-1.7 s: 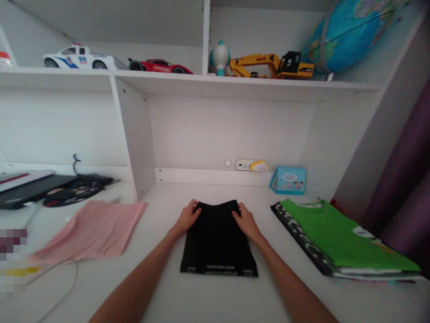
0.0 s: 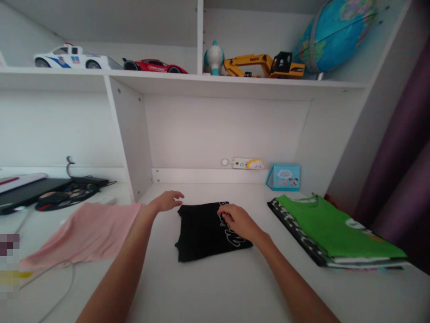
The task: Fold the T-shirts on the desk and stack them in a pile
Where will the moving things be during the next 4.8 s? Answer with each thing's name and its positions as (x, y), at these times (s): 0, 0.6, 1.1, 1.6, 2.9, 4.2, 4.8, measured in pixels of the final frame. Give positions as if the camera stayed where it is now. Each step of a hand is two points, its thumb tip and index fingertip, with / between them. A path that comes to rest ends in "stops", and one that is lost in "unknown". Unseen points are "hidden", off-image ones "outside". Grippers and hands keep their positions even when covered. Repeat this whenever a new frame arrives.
black T-shirt with white lettering: (211, 231) (211, 239) (217, 247) (235, 226) (347, 205) (341, 225) (341, 225)
pink T-shirt with black lettering: (90, 233) (90, 233) (90, 233) (90, 233) hidden (111, 228) (250, 270)
left hand: (181, 204)/(184, 199) (188, 216)/(191, 201) (191, 214)/(192, 203) (215, 228)/(215, 222) (315, 208)/(295, 184) (148, 204)/(148, 210) (215, 248)/(223, 244)
right hand: (224, 216)/(217, 214) (219, 239)/(227, 232) (198, 251)/(208, 224) (238, 213)/(245, 207) (358, 199)/(351, 193) (269, 215)/(265, 208) (252, 249)/(245, 232)

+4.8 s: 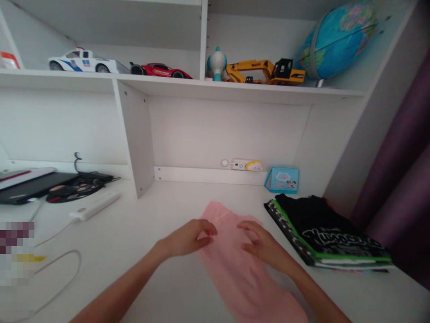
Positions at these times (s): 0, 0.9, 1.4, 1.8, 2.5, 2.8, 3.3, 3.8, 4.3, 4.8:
pink T-shirt with black lettering: (241, 265) (227, 255) (234, 192) (246, 175) (223, 201) (217, 254) (213, 253) (209, 258) stops
left hand: (210, 243)/(217, 241) (183, 288)/(203, 284) (182, 176)/(179, 174) (147, 123)/(151, 114) (164, 208)/(165, 204) (166, 271)/(178, 261) (189, 237)/(190, 221) (179, 226)/(177, 228) (185, 229)/(183, 217) (184, 227)/(183, 214)
right hand: (244, 246)/(239, 231) (274, 255)/(266, 255) (317, 151)/(314, 152) unknown

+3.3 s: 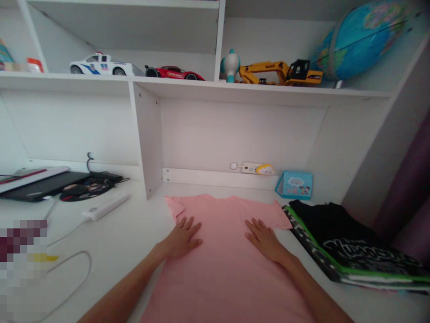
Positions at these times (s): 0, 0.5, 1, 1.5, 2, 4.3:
pink T-shirt with black lettering: (225, 260) (221, 265) (219, 267) (220, 268) (221, 266) (222, 251)
left hand: (201, 242)/(200, 225) (190, 230)/(187, 231) (196, 233)/(193, 220) (194, 230)/(192, 217) (168, 217)/(165, 214) (160, 203)/(155, 204)
right hand: (247, 235)/(247, 223) (242, 240)/(241, 227) (241, 240)/(241, 227) (244, 236)/(245, 222) (246, 232)/(245, 220) (160, 298)/(157, 296)

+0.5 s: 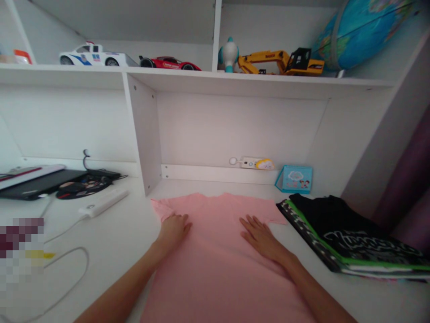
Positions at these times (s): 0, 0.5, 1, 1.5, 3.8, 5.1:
pink T-shirt with black lettering: (222, 258) (220, 261) (220, 261) (222, 259) (223, 244) (237, 245)
left hand: (190, 224)/(187, 226) (196, 228)/(193, 214) (194, 225)/(192, 212) (168, 212)/(164, 209) (159, 198)/(154, 200) (211, 201)/(206, 194)
right hand: (242, 233)/(242, 221) (242, 234)/(242, 221) (245, 229)/(245, 216) (246, 226)/(246, 214) (160, 292)/(157, 290) (196, 295)/(193, 282)

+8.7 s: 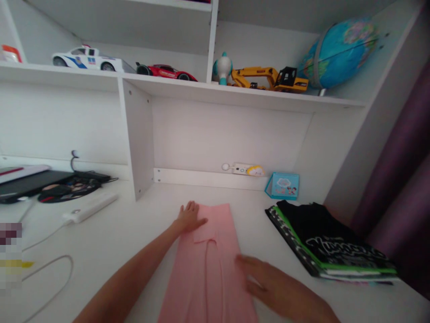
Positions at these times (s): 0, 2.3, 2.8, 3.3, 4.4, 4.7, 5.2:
pink T-shirt with black lettering: (210, 265) hidden (212, 253) (212, 250) (214, 272) (218, 268) (216, 271)

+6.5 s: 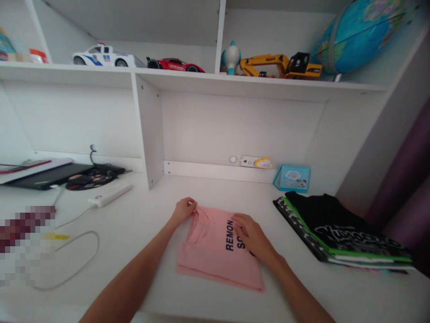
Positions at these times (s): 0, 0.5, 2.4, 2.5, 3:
pink T-shirt with black lettering: (219, 249) (222, 246) (224, 266) (236, 259) (268, 262)
left hand: (195, 205)/(197, 206) (197, 206)/(198, 205) (199, 289)/(214, 284) (201, 259)/(213, 265) outside/(267, 294)
right hand: (235, 226)/(230, 220) (181, 262)/(181, 262) (257, 250)/(252, 249) (263, 236)/(260, 237) (293, 249)/(287, 253)

